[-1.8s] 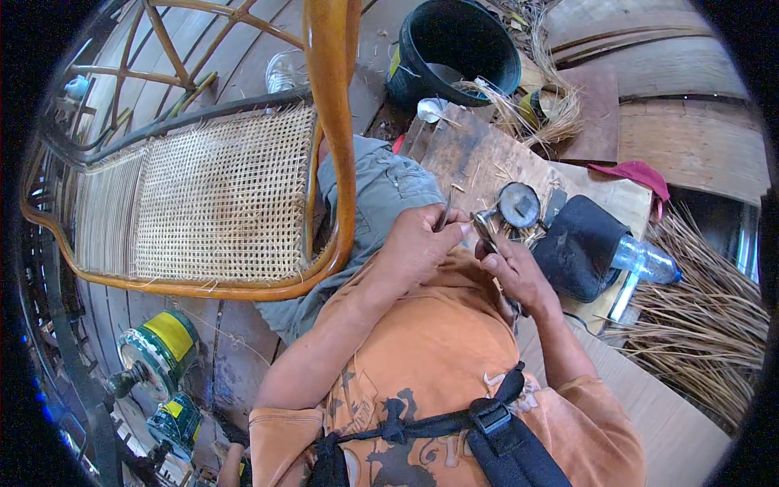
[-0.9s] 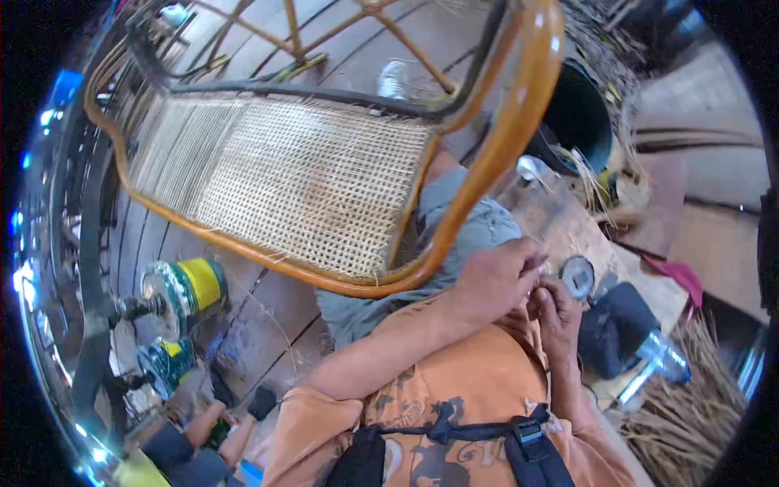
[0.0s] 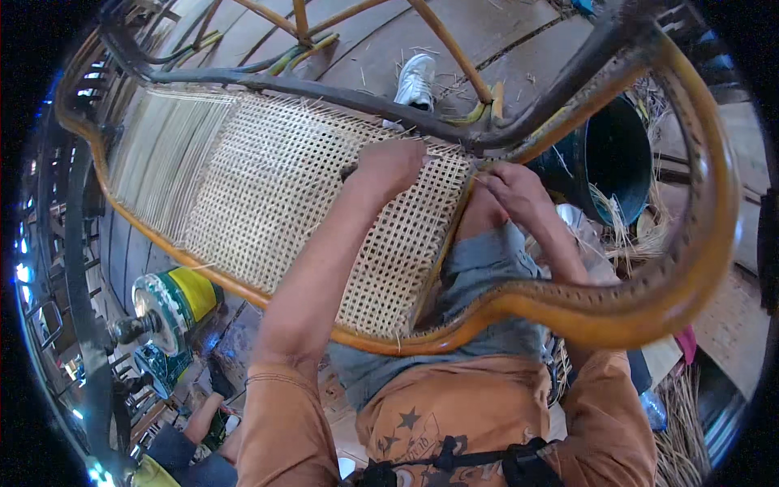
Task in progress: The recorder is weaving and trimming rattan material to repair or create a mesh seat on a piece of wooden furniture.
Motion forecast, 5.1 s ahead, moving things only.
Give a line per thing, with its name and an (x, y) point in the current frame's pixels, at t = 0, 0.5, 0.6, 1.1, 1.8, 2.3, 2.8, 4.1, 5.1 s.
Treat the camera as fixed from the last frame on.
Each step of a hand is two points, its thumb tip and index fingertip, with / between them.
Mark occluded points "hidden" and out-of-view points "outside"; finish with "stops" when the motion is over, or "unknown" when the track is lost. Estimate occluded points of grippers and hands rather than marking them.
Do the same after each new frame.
small knife with black wrapped handle: (352, 173) (396, 131) (406, 122) (405, 114) (416, 109) (394, 116) (392, 117) (377, 166) (413, 117)
left hand: (424, 156)/(411, 157) (445, 141)/(440, 144) (453, 141)/(447, 142) (446, 143)/(446, 141) (454, 141)/(451, 140) (437, 148)/(437, 143) (440, 147)/(438, 143) (456, 140)/(439, 133) (458, 142)/(453, 141)
right hand: (488, 179)/(491, 176) (483, 159)/(485, 159) (482, 158)/(485, 159) (478, 158)/(480, 160) (474, 161)/(476, 165) (477, 161)/(478, 162) (473, 156)/(476, 159) (474, 157)/(478, 159) (485, 152)/(491, 152)

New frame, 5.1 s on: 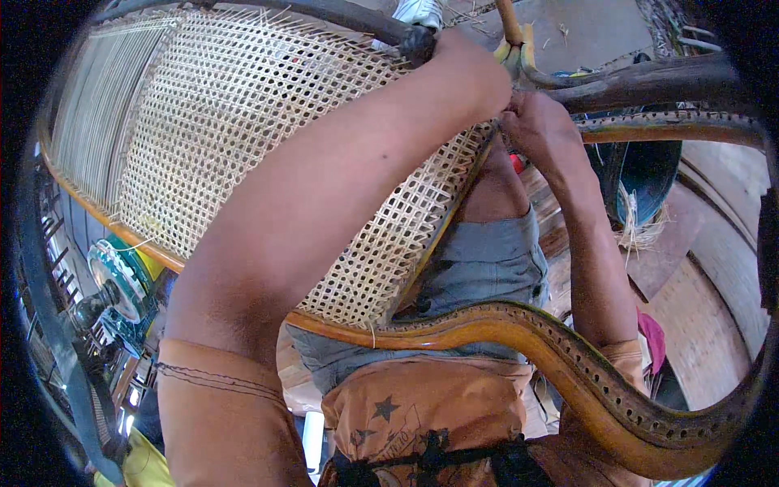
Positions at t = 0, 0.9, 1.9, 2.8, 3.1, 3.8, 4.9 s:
small knife with black wrapped handle: (417, 44) (222, 76) (395, 55) (240, 104) (218, 110) (362, 72) (300, 95)
long thin rattan strand: hidden (413, 71) hidden (405, 86) (398, 87) (470, 102) (437, 101)
left hand: (478, 90)/(469, 85) (362, 88)/(341, 77) (457, 95)/(450, 90) (348, 92)/(323, 90) (366, 86)/(330, 86) (435, 99)/(429, 97) (392, 100)/(376, 99)
right hand: (510, 109)/(515, 109) (447, 90)/(431, 81) (486, 109)/(490, 107) (474, 103)/(472, 92) (423, 90)/(426, 89) (468, 112)/(479, 114) (451, 114)/(460, 114)

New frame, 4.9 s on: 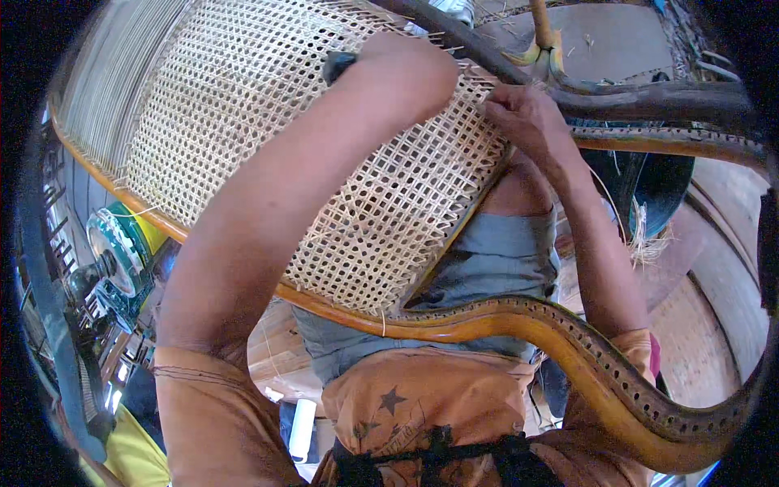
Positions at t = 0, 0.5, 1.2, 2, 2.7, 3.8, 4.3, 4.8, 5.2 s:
small knife with black wrapped handle: (340, 67) (382, 63) (258, 71) (424, 71) (238, 156) (154, 238) (151, 248) (145, 256) (116, 241)
long thin rattan strand: (475, 93) (494, 91) (426, 87) (486, 81) (357, 99) (176, 191) (297, 212) (226, 234) (225, 216)
left hand: (433, 84)/(416, 81) (458, 95)/(449, 95) (377, 87)/(352, 77) (462, 66)/(455, 76) (207, 106)/(202, 120) (123, 211)/(129, 212) (124, 227)/(131, 226) (116, 231)/(123, 235) (90, 221)/(95, 220)
right hand: (486, 107)/(493, 109) (493, 113)/(500, 110) (482, 99)/(484, 96) (538, 107)/(543, 110) (533, 103)/(545, 98) (577, 111)/(584, 114) (633, 142)/(637, 138) (602, 305)/(607, 292) (567, 338)/(564, 338)

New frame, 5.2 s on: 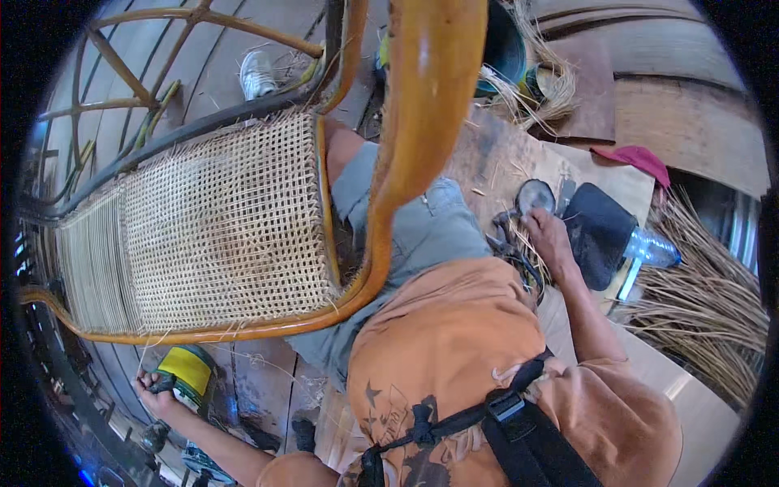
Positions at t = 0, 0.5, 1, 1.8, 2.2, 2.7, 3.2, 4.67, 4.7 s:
small knife with black wrapped handle: (161, 384) (167, 378) (166, 393) (170, 408) (169, 419) (181, 360) (227, 244) (208, 265) (207, 266)
large black-handled scissors: (516, 250) (513, 248) (512, 248) (388, 135) (383, 137) (512, 242) hidden hidden hidden
long thin rattan strand: (231, 331) (247, 336) (258, 346) (282, 286) (282, 279) (252, 263) (209, 245) (226, 239) (226, 239)
left hand: (133, 375)/(138, 373) (153, 379)/(155, 384) (152, 374)/(153, 375) (158, 406)/(160, 408) (152, 414)/(155, 417) (159, 378)/(168, 384) (247, 187)/(247, 185) (215, 243)/(208, 257) (214, 243)/(208, 257)
right hand: (526, 219)/(529, 223) (523, 260)/(525, 252) (514, 253)/(506, 242) (333, 115)/(357, 133) (323, 118)/(354, 129) (515, 170)/(514, 159) (469, 210)/(467, 205) (423, 190)/(422, 187) (421, 188)/(421, 185)

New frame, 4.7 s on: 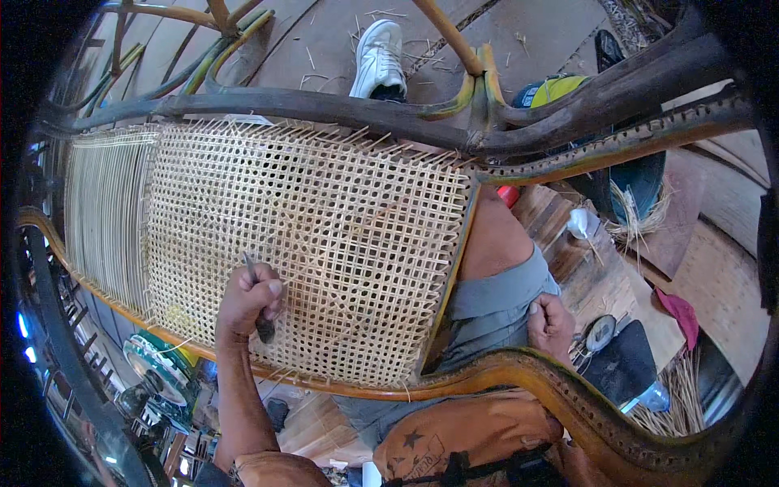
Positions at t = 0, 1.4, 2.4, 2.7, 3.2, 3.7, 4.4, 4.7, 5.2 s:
small knife with black wrapped handle: (260, 310) (316, 304) (284, 262) (306, 213) (317, 194) (298, 199) (289, 209) (315, 187) (299, 208)
long thin rattan strand: (292, 280) (457, 243) (403, 202) (418, 193) (424, 192) (406, 190) (408, 198) (419, 199) (399, 186)
left hand: (275, 283)/(263, 295) (403, 266)/(397, 259) (352, 220)/(348, 220) (372, 195)/(367, 197) (385, 186)/(378, 187) (376, 193)/(374, 190) (362, 200)/(358, 199) (378, 197)/(374, 195) (366, 200)/(364, 198)
right hand: (536, 305)/(537, 302) (512, 224)/(499, 210) (434, 198)/(445, 195) (437, 194)/(445, 192) (436, 199)/(439, 199) (422, 191)/(429, 186) (418, 199)/(423, 190) (423, 201)/(429, 194) (413, 201)/(425, 190)

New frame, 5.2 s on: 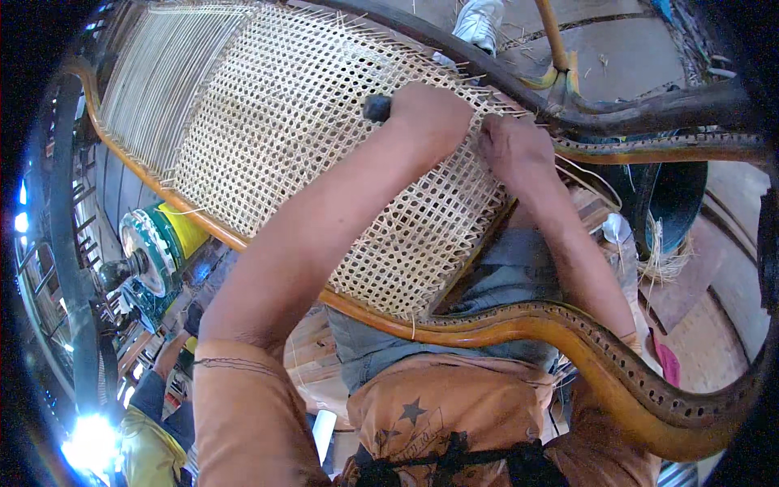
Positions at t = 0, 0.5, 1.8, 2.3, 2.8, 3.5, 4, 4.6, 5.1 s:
small knife with black wrapped handle: (379, 108) (291, 106) (364, 108) (306, 115) (286, 121) (355, 118) (273, 137) (377, 90) (315, 128)
long thin rattan strand: (477, 124) (434, 121) (468, 123) (438, 120) (429, 125) (455, 130) (405, 130) (396, 113) (427, 132)
left hand: (445, 123)/(442, 123) (392, 119)/(372, 112) (439, 126)/(432, 126) (395, 119)/(380, 113) (390, 117)/(368, 115) (422, 131)/(418, 129) (347, 132)/(344, 128) (373, 92)/(346, 99) (384, 130)/(387, 127)
right hand: (485, 142)/(496, 139) (486, 133)/(488, 128) (479, 147)/(487, 144) (481, 134)/(474, 121) (454, 127)/(464, 122) (462, 141)/(467, 134) (455, 135)/(447, 121) (422, 134)/(415, 119) (444, 137)/(452, 138)

